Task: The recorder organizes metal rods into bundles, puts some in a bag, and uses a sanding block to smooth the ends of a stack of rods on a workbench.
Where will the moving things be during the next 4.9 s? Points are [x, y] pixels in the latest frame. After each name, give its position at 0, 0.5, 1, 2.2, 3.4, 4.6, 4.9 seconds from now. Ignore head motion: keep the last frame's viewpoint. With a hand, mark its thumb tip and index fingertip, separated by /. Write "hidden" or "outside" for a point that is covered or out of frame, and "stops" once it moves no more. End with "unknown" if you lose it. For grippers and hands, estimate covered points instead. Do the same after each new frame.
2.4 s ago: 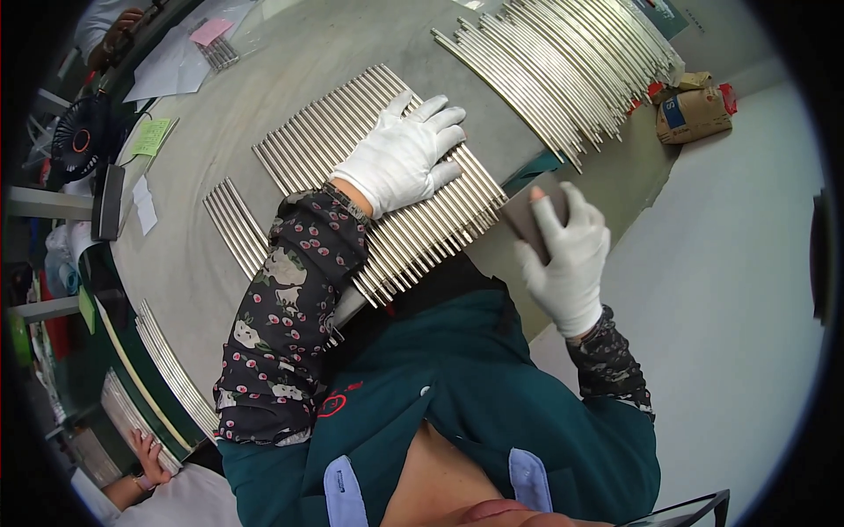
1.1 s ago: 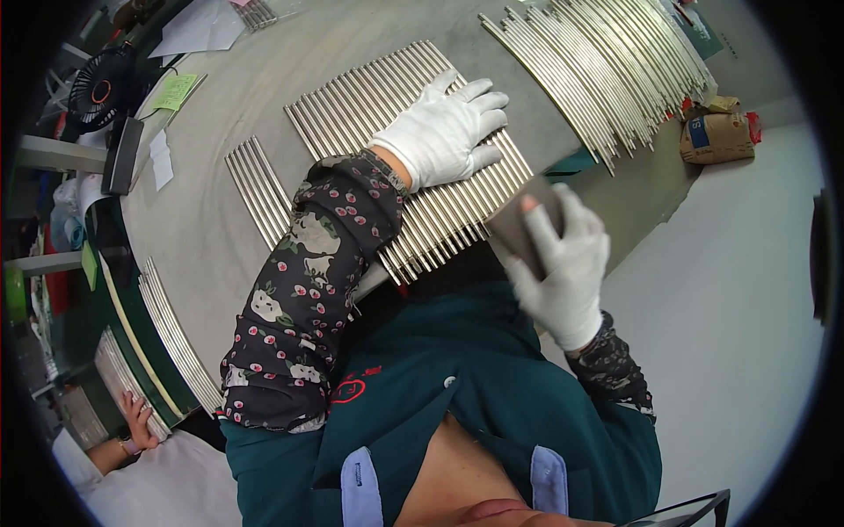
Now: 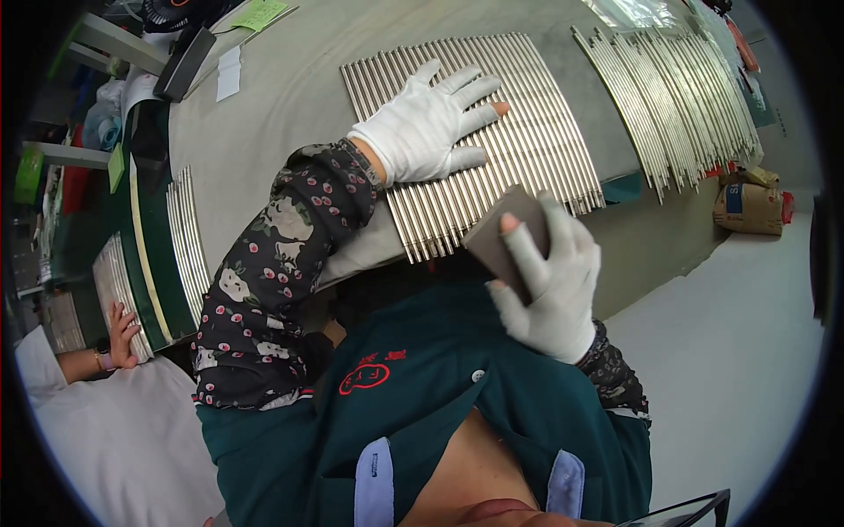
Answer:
dark brown sanding block: [508, 238] [579, 209] [451, 246] [612, 40] [626, 51] stops
batch of shiny metal rods: [472, 142] [471, 141] [473, 138] [468, 141] [465, 150] [477, 176] [476, 174]
left hand: [477, 157]/[496, 103] [484, 151]/[500, 101] [484, 150]/[502, 101] [476, 165]/[492, 114] [415, 87]/[404, 56] [419, 273]/[451, 234] [465, 251]/[516, 240]
right hand: [502, 282]/[507, 220] [534, 242]/[555, 190] [488, 256]/[498, 202] [606, 53]/[619, 19] [454, 93]/[456, 43] [578, 197]/[568, 207] [546, 245]/[515, 222]

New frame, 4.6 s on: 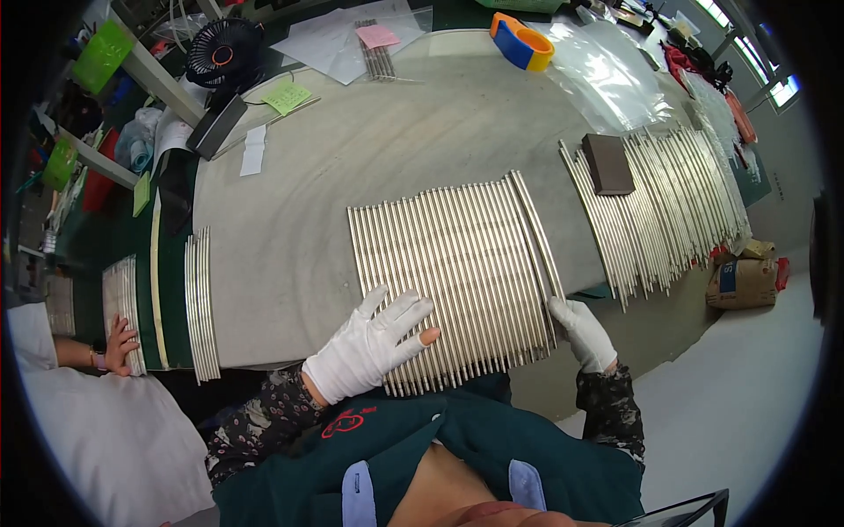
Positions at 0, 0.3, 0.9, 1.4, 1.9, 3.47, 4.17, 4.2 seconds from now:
batch of shiny metal rods: [455, 283] [453, 283] [475, 275] [394, 137] [406, 210] [370, 266] stops
left hand: [394, 361]/[424, 333] [434, 349]/[478, 345] [512, 310]/[570, 284] [407, 164]/[403, 92] [417, 160]/[410, 160] [377, 311]/[379, 254] [402, 302]/[403, 244] [404, 302]/[406, 244]
right hand: [546, 305]/[539, 312] [508, 349]/[486, 325] [561, 302]/[495, 301] [400, 224]/[411, 148] [393, 278]/[391, 263] [449, 275]/[465, 265] [447, 263]/[456, 247] [449, 265]/[457, 251]

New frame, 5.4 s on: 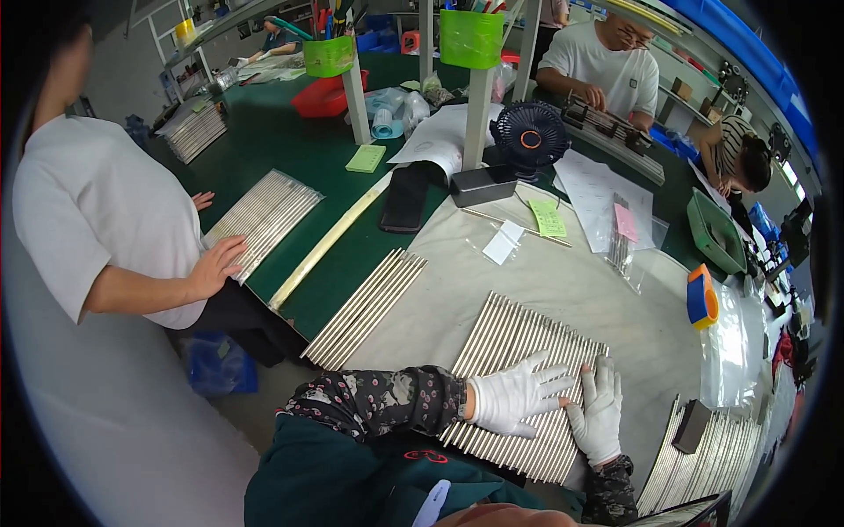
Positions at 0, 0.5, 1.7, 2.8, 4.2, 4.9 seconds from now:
white printed document with stamps: [442, 137] [442, 137] [445, 130] [294, 271] [360, 243] [360, 243]
left hand: [532, 439]/[564, 400] [514, 426]/[550, 390] [437, 142]/[437, 141] [275, 339]/[263, 319] [475, 455]/[504, 416] [479, 477]/[523, 435]
right hand: [563, 406]/[587, 363] [553, 393]/[577, 361] [572, 408]/[593, 371] [593, 403]/[607, 368] [535, 433]/[558, 384] [528, 452]/[561, 405]

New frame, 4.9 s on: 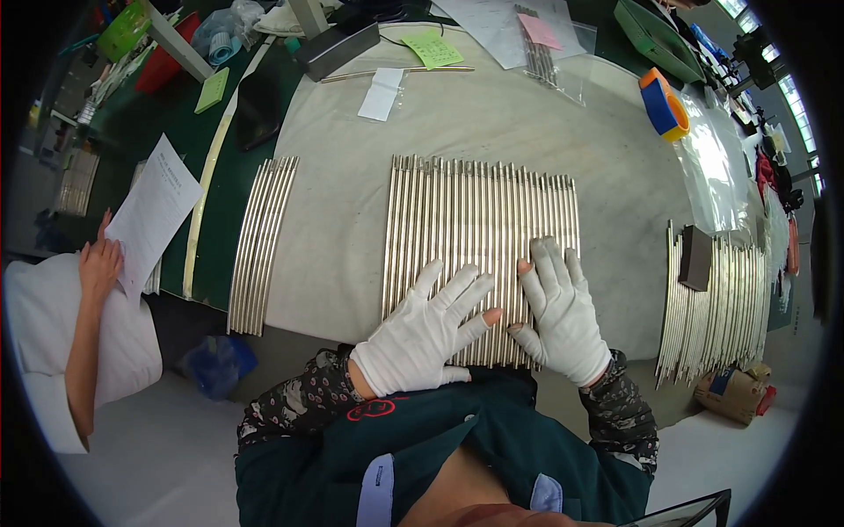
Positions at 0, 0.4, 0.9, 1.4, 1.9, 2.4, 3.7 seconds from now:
right hand: [509, 330]/[527, 262] [495, 387]/[505, 306] [495, 382]/[505, 309] [481, 379]/[507, 300] [511, 381]/[522, 306] [528, 381]/[541, 305] [684, 240]/[712, 239]

